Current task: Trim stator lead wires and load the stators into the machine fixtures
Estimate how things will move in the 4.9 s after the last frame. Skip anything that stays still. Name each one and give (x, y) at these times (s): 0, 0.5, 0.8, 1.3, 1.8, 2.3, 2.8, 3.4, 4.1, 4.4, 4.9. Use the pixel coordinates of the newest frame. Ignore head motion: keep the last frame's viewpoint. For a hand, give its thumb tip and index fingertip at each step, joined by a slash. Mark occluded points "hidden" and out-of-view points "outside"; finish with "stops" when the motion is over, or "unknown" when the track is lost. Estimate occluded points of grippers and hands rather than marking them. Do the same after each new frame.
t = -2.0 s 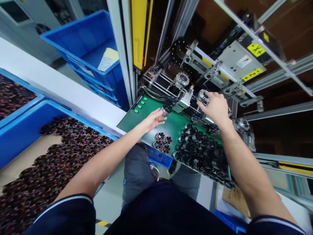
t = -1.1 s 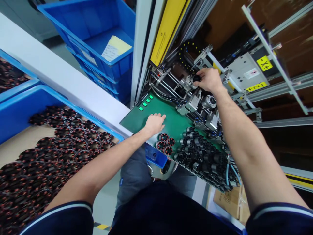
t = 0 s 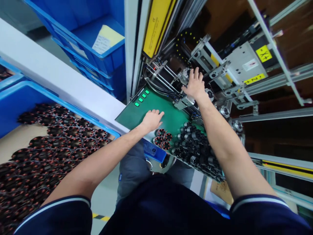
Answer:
unwound steel and black stator: hidden hidden hidden (241, 159) (237, 133) (273, 163) outside outside (283, 165) (257, 138) (240, 132)
unwound steel and black stator: hidden hidden hidden (203, 141) (211, 115) (247, 140) outside (301, 214) (248, 146) (229, 117) (220, 116)
left hand: (161, 123)/(162, 116) (172, 121)/(171, 119) (190, 151)/(189, 146) (204, 146)/(203, 141) (216, 120)/(214, 111) (256, 150)/(243, 131) outside/(293, 198) outside/(285, 196) (256, 155)/(245, 141) (232, 127)/(228, 115) (220, 124)/(220, 114)
right hand: (180, 89)/(190, 71) (206, 144)/(205, 139) (193, 154)/(192, 151) (224, 155)/(223, 151) (228, 132)/(231, 126) (265, 160)/(256, 147) outside (300, 228)/(310, 213) (267, 163)/(264, 150) (243, 137)/(246, 129) (229, 131)/(232, 125)

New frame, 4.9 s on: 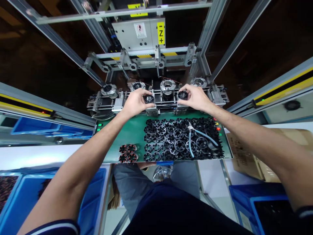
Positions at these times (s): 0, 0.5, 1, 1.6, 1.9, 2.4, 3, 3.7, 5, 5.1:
unwound steel and black stator: (183, 96) (206, 72) (200, 79) (200, 79) (198, 83) stops
unwound steel and black stator: (149, 99) (153, 157) (141, 164) (156, 158) (157, 158) (147, 152) (168, 79) (167, 80) (168, 84) (168, 84)
left hand: (156, 106)/(152, 97) (155, 158)/(152, 148) (138, 165)/(141, 154) (154, 158)/(154, 150) (151, 157)/(157, 151) (138, 154)/(151, 149) (111, 97)/(99, 85) (117, 105)/(102, 86) (136, 104)/(133, 85) (127, 113)/(123, 95)
right hand: (179, 102)/(180, 92) (199, 80)/(203, 66) (199, 86)/(196, 77) (202, 84)/(197, 77) (199, 94)/(199, 75) (155, 164)/(144, 136) (168, 84)/(169, 74) (169, 90)/(164, 76) (201, 98)/(203, 77) (210, 103)/(217, 86)

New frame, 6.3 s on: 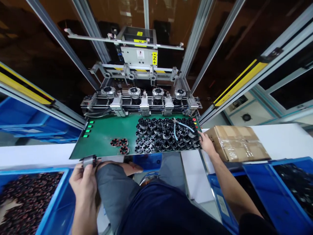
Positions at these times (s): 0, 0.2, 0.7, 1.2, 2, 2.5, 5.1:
copper-wound stator: (89, 162) (94, 174) (132, 186) (129, 188) (134, 180) (132, 178) (5, 218)
blue-handled wire cutters: (178, 125) (178, 125) (178, 123) (170, 138) (149, 171) (151, 169) (142, 193)
left hand: (91, 162)/(87, 166) (98, 173)/(96, 173) (138, 184)/(135, 191) (142, 192)/(133, 190) (141, 183)/(138, 181) (131, 181)/(135, 185) (8, 208)/(15, 209)
right hand: (201, 138)/(199, 132) (203, 131)/(203, 126) (181, 123)/(183, 123) unknown

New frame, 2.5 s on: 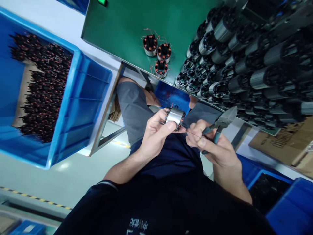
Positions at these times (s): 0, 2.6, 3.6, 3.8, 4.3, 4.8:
copper-wound stator: (175, 118) (21, 75) hidden hidden hidden hidden
copper-wound stator: (161, 69) (161, 69) (161, 69) (159, 70) (181, 119) (177, 135)
blue-handled wire cutters: (219, 125) (163, 130) (177, 129) (178, 129) (237, 143) (226, 130)
left hand: (177, 124)/(170, 126) (24, 66)/(36, 72) (159, 81)/(161, 72) (160, 80)/(159, 75) (190, 136)/(182, 125) (192, 153)/(181, 139)
right hand: (197, 138)/(195, 139) (156, 133)/(155, 126) (172, 132)/(169, 128) (174, 133)/(170, 130) (194, 132)/(196, 124) (188, 132)/(187, 123)

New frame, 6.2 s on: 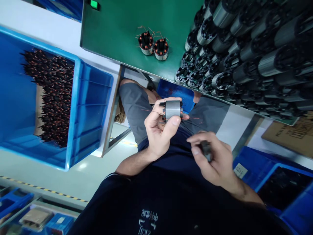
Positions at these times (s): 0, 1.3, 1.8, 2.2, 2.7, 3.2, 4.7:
copper-wound stator: hidden (36, 91) (27, 92) (24, 90) hidden hidden hidden
copper-wound stator: (146, 42) (146, 42) (146, 42) (146, 42) (144, 48) (162, 108) (177, 114)
blue-handled wire cutters: (206, 149) (204, 126) (193, 130) (183, 134) (172, 138) (216, 131) (189, 132)
right hand: (192, 146)/(190, 139) (191, 129)/(190, 125) unknown

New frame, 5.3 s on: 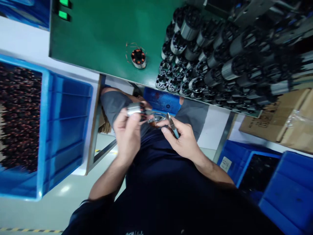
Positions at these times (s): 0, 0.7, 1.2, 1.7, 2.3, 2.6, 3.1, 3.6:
copper-wound stator: (136, 111) outside outside outside hidden hidden hidden hidden
copper-wound stator: (138, 58) (138, 58) (138, 58) (138, 58) (138, 59) (138, 73) (148, 129) (144, 114)
blue-handled wire cutters: (172, 125) hidden hidden (153, 133) (163, 131) (182, 133) (205, 134) (189, 118)
left hand: (135, 114)/(138, 112) outside outside outside (143, 74)/(142, 59) (154, 83)/(147, 79) (169, 141)/(158, 127) (161, 125)/(149, 120)

